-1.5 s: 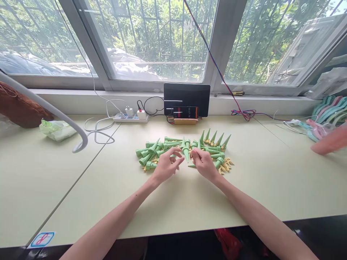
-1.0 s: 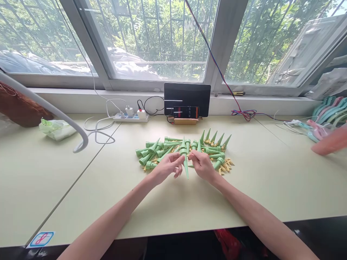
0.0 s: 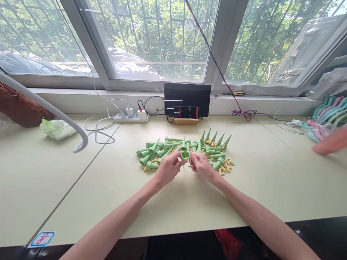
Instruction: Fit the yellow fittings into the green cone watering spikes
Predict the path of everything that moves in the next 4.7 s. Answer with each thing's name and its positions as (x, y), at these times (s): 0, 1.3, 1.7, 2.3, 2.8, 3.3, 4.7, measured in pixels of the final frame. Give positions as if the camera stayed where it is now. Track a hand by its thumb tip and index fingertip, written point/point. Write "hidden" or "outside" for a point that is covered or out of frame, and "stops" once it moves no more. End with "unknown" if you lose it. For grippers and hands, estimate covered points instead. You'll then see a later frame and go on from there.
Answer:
green cone watering spike: (185, 157) (186, 163) (185, 163) (184, 163) (184, 164) (184, 165) (178, 160)
left hand: (186, 160)/(188, 157) (189, 160)/(186, 163) (188, 158)/(187, 163) (186, 156)/(184, 162) (186, 157)/(181, 162) (186, 157)/(183, 163) (182, 151)/(180, 148)
right hand: (189, 152)/(193, 165) (189, 154)/(193, 164) (188, 154)/(193, 165) (191, 153)/(190, 165) (183, 161)/(189, 166) (184, 162)/(190, 166) (190, 154)/(193, 162)

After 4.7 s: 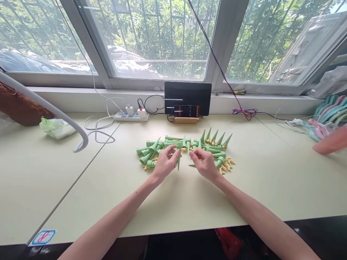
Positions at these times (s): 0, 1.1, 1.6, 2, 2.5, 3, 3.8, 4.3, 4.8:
green cone watering spike: (178, 159) (180, 165) (180, 166) stops
yellow cross-shaped fitting: (183, 151) (185, 163) stops
left hand: (182, 150)/(181, 147) (182, 157)/(184, 152) (179, 158)/(180, 162) (179, 157)/(180, 161) (178, 158)/(180, 162) stops
right hand: (190, 153)/(194, 161) (194, 148)/(194, 152) (197, 151)/(194, 152) (197, 153)/(191, 153) (201, 148)/(196, 148) (203, 146)/(203, 150) (206, 143)/(204, 147) (208, 148)/(209, 153) (210, 152)/(213, 157)

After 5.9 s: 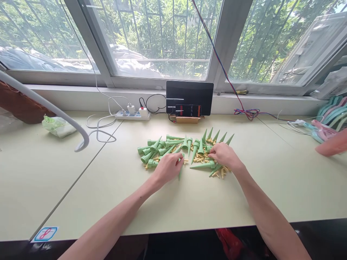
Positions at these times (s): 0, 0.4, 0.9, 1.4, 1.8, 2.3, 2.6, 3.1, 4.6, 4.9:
right hand: (210, 155)/(212, 160) (211, 155)/(212, 162) (207, 155)/(208, 160) (207, 155)/(208, 160) (202, 154)/(204, 157) (204, 154)/(206, 159) (205, 155)/(205, 158) (201, 154)/(204, 159) (187, 160)/(189, 164) (188, 159)/(188, 162)

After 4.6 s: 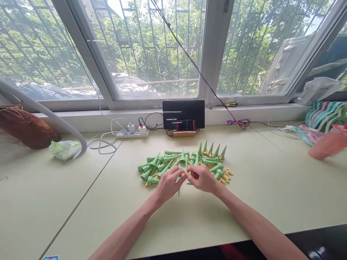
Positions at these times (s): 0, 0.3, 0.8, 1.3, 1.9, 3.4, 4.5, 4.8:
green cone watering spike: (179, 181) (179, 182) (179, 181) (179, 178) (180, 172) (178, 164) stops
yellow cross-shaped fitting: (183, 175) (184, 175) (184, 176) (184, 176) (185, 172) (182, 167) stops
left hand: (185, 175)/(185, 177) (184, 174)/(186, 175) (182, 171)/(183, 169) (182, 173)/(184, 167) (183, 173)/(185, 166) (179, 169)/(178, 159) stops
right hand: (186, 174)/(189, 178) (188, 173)/(188, 177) (188, 169)/(188, 172) (189, 167)/(187, 168) (189, 167)/(187, 170) (190, 167)/(187, 169) (187, 169)/(185, 168) (187, 169)/(185, 168)

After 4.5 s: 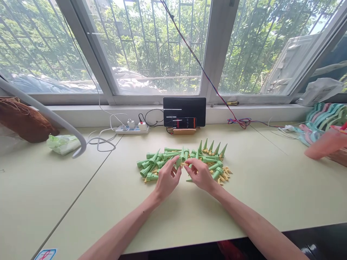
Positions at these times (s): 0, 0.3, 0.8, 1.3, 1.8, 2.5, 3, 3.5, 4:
right hand: (186, 167)/(184, 165) (186, 166)/(184, 165) (186, 166)/(185, 164) (187, 166)/(184, 164) (187, 165)/(185, 167) (185, 166)/(192, 175) (184, 168)/(193, 176) (184, 169)/(183, 166) (185, 168)/(185, 173)

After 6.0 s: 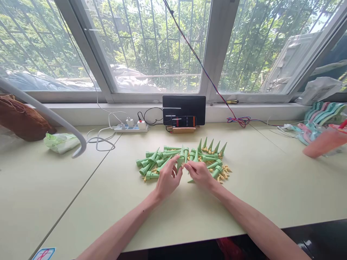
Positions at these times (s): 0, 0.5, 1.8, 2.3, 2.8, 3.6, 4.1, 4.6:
right hand: (186, 165)/(192, 174) (187, 163)/(188, 173) (189, 163)/(189, 167) stops

